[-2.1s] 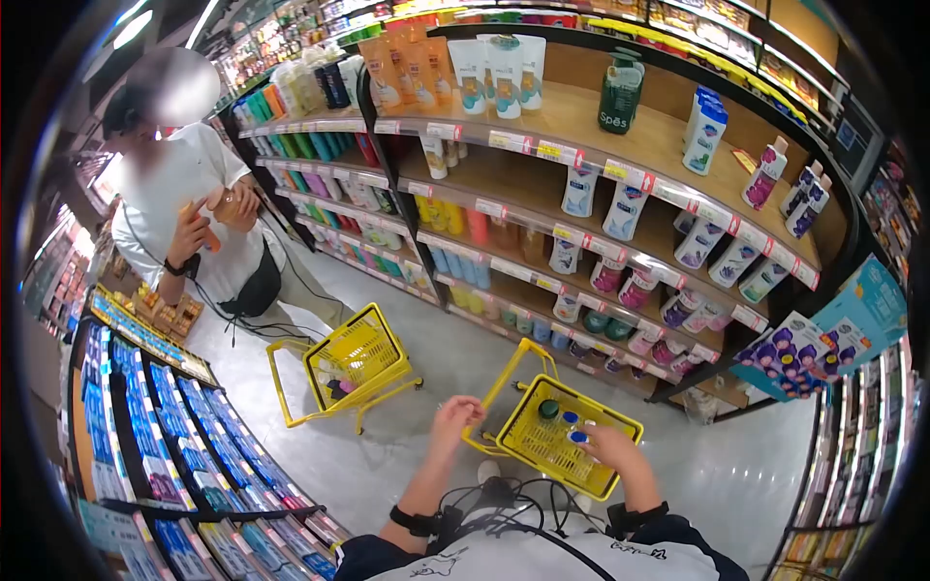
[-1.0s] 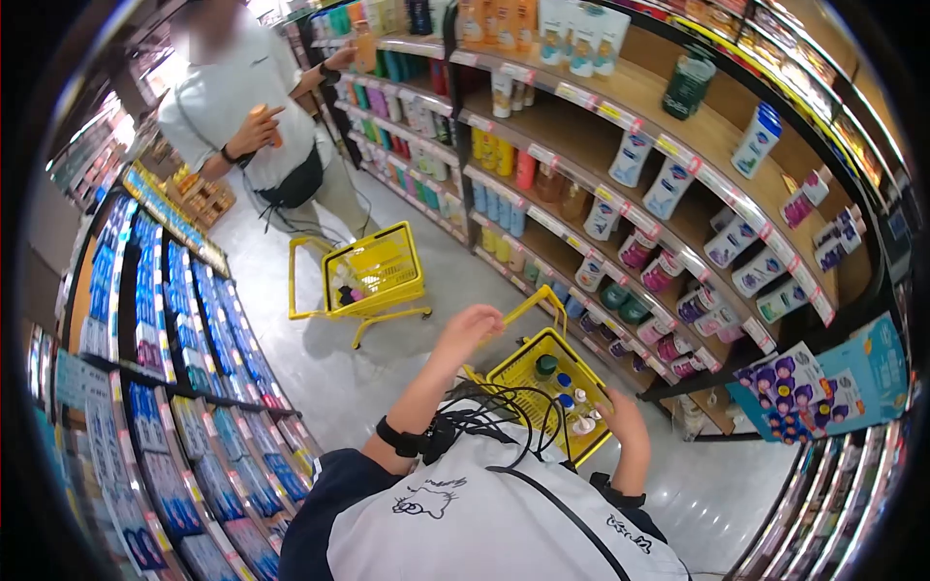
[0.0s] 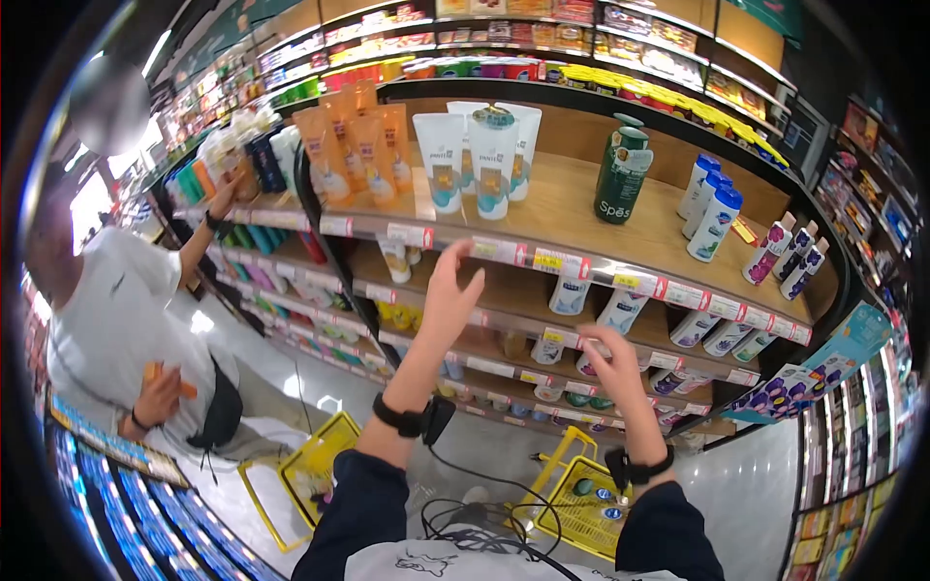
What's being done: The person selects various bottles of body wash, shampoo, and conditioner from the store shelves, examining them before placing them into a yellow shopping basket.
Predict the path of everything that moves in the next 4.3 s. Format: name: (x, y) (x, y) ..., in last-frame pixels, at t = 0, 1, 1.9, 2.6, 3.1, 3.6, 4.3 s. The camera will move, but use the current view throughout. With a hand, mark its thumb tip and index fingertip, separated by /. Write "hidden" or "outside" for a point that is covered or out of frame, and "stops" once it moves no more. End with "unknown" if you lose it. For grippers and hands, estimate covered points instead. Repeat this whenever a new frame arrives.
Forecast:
white and teal Pantene tube with round sticker: (493, 163) (635, 232) (606, 531) (589, 522) stops
left hand: (480, 275)/(469, 244) (613, 287)/(603, 228) (600, 538)/(603, 528) (570, 530)/(567, 527) (631, 484)/(632, 476) (514, 317)/(521, 312) (388, 201)/(355, 186)
right hand: (586, 345)/(584, 332) (602, 270)/(618, 245) (613, 537)/(609, 535) (591, 530)/(591, 526) (627, 515)/(628, 510) (624, 421)/(622, 407) (445, 255)/(444, 235)

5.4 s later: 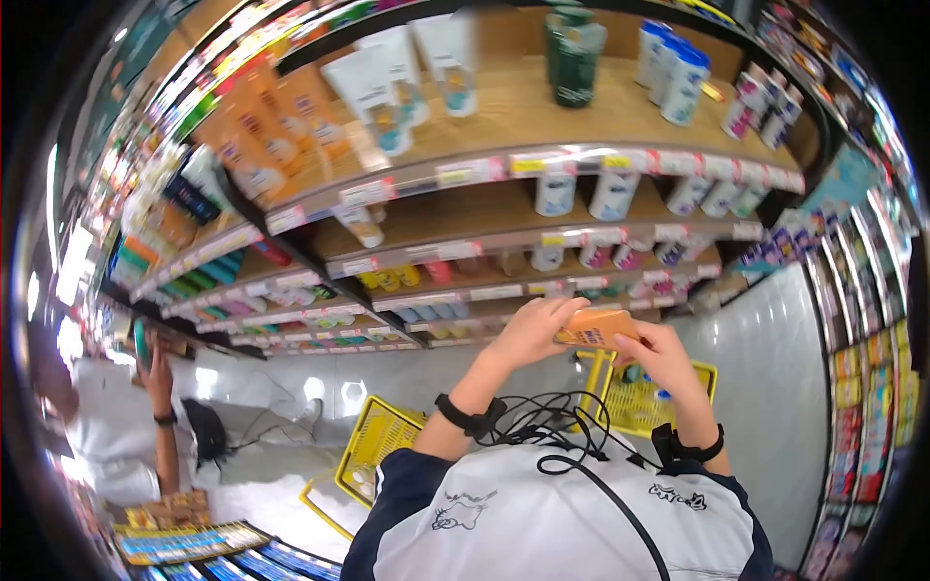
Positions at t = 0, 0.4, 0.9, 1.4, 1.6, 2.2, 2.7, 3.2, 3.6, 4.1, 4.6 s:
orange hair conditioner tube: (599, 328) (696, 398) (686, 413) (655, 415) (660, 409) hidden hidden hidden hidden hidden hidden
left hand: (567, 345)/(585, 302) (673, 404)/(691, 382) (646, 406)/(645, 396) (617, 425)/(612, 420) (617, 424)/(613, 419) (653, 379)/(652, 375) (611, 327)/(609, 320) (539, 258)/(533, 246) (410, 250)/(379, 253) (380, 240)/(355, 239) (384, 236)/(370, 231)
right hand: (621, 342)/(614, 330) (713, 401)/(702, 406) (686, 421)/(685, 418) (654, 419)/(652, 411) (660, 418)/(655, 410) (672, 406)/(674, 406) (655, 378)/(655, 378) (595, 294)/(590, 290) (500, 262)/(495, 261) (366, 234)/(375, 222) (374, 232)/(382, 202)

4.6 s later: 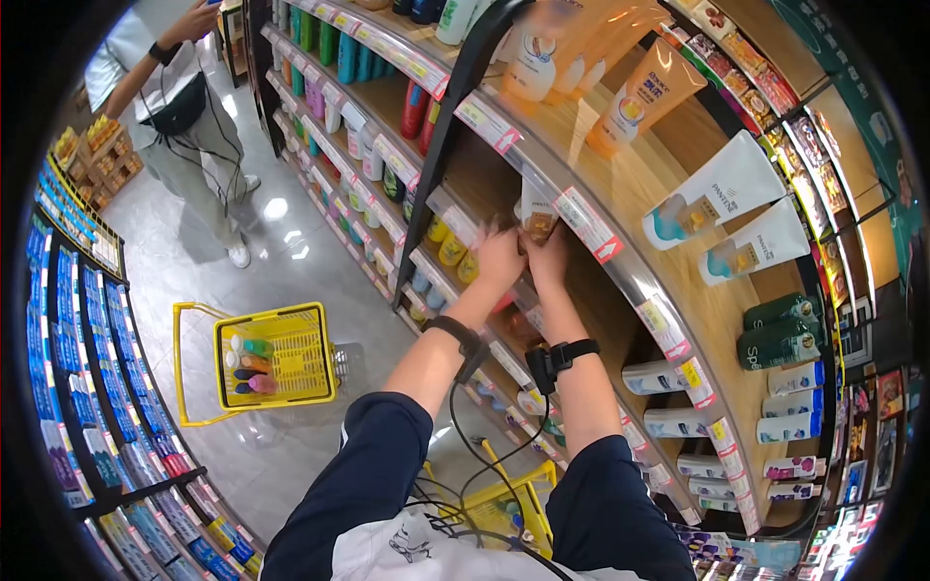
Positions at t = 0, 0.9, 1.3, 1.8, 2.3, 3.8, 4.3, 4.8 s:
white and gold Pantene tube: (538, 206) (569, 503) (555, 574) (538, 568) (499, 521) hidden hidden hidden
left hand: (521, 244)/(516, 224) (570, 506)/(564, 500) (550, 574)/(554, 571) (523, 573)/(530, 574) (497, 529)/(499, 526) (578, 516)/(587, 504) (579, 570)/(589, 559) (553, 571)/(560, 560)
right hand: (519, 231)/(552, 218) (549, 523)/(570, 506) (546, 574)/(553, 569) (522, 580)/(527, 572) (490, 530)/(491, 524) (558, 535)/(568, 521) outside/(614, 576) outside/(590, 572)

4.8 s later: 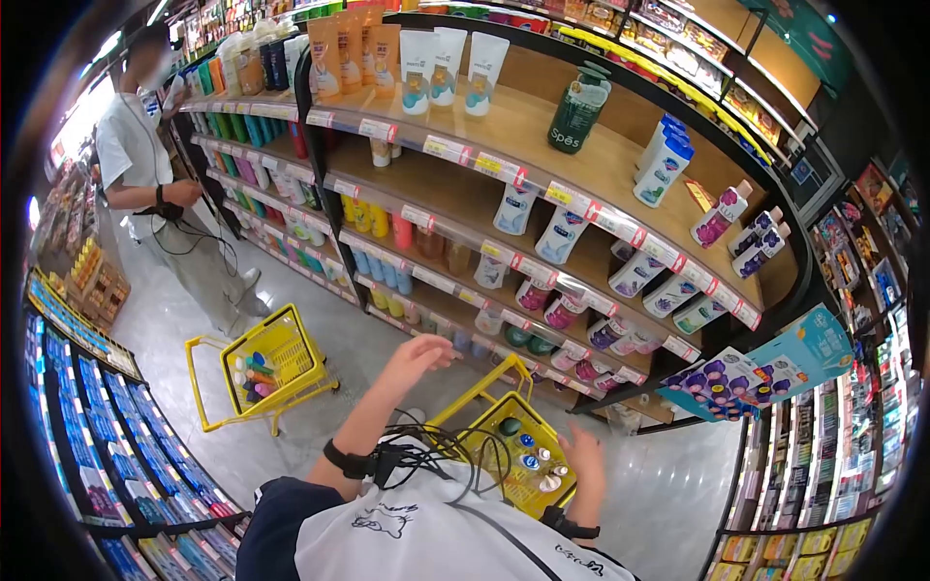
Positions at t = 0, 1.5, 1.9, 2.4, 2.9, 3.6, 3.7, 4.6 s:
light blue conditioner bottle with white cap: (405, 282) (396, 274) (401, 275) (432, 285) (419, 292) (408, 292) (430, 289) (735, 485)
left hand: (440, 351)/(450, 345) (386, 334)/(388, 332) (395, 317)/(394, 312) (412, 315)/(411, 309) (411, 302)/(400, 295) (399, 337)/(399, 312) (418, 346)/(420, 311) outside/(660, 467)
right hand: (560, 439)/(571, 424) (394, 280)/(412, 269) (398, 279)/(413, 270) (430, 292)/(446, 280) (425, 305)/(433, 288) (394, 318)/(413, 296) (414, 321)/(442, 292) (760, 473)/(715, 416)

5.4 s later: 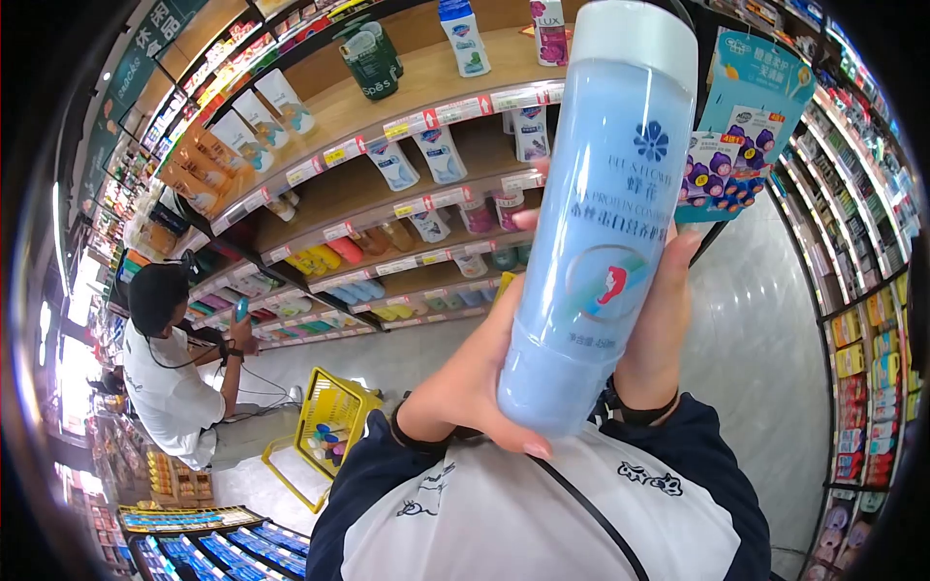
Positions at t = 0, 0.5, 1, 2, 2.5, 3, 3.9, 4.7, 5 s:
light blue conditioner bottle with white cap: (603, 225) (575, 259) (617, 265) (638, 273) (665, 275) (649, 316) (568, 354) (558, 357) (553, 359)
left hand: (545, 457)/(552, 271) (491, 446)/(525, 280) (566, 394)/(507, 405) (515, 450)/(483, 316) (511, 428)/(594, 338) (542, 292)/(586, 303) (570, 353)/(566, 348) (485, 366)/(490, 371) (503, 371)/(507, 373)
right hand: (693, 219)/(595, 156) (628, 304)/(620, 171) (679, 339)/(675, 182) (646, 431)/(727, 228) (685, 418)/(761, 208) (665, 380)/(700, 256) (572, 366)/(583, 347) (553, 368)/(562, 350) (555, 367)/(558, 352)

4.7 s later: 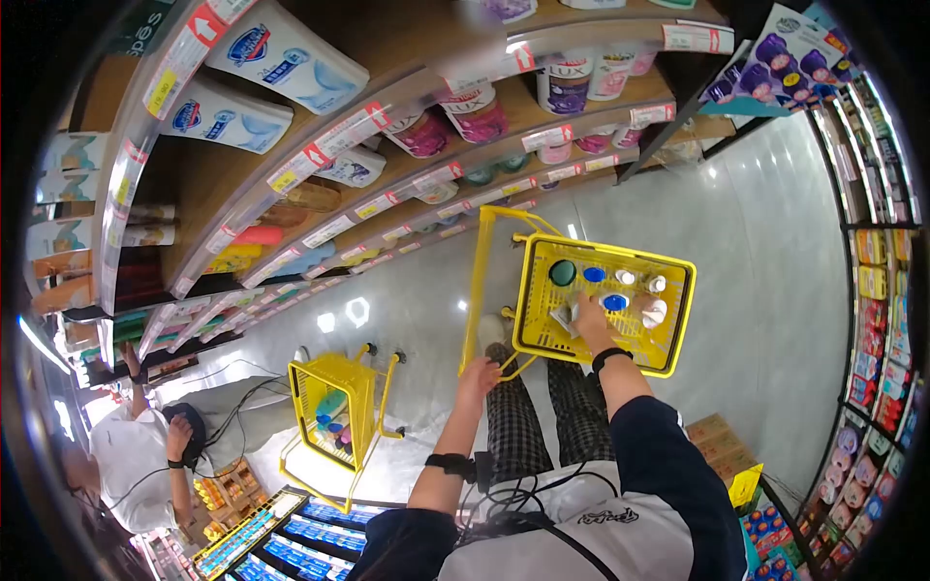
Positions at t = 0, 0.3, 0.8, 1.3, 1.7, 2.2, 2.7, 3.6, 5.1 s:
white and teal Pantene tube: (53, 242) (53, 242) (53, 242) (53, 242) (53, 242) (52, 240) hidden (687, 353) (560, 322)
left hand: (483, 360)/(490, 358) (508, 360)/(514, 357) (507, 308)/(510, 289) (345, 311)/(353, 280) (200, 264)/(209, 238) (62, 242)/(48, 275) unknown
right hand: (572, 324)/(580, 295) (575, 325)/(576, 302) (637, 313)/(637, 295) (695, 316)/(694, 309) (592, 266)/(596, 244) (90, 322)/(79, 309) unknown

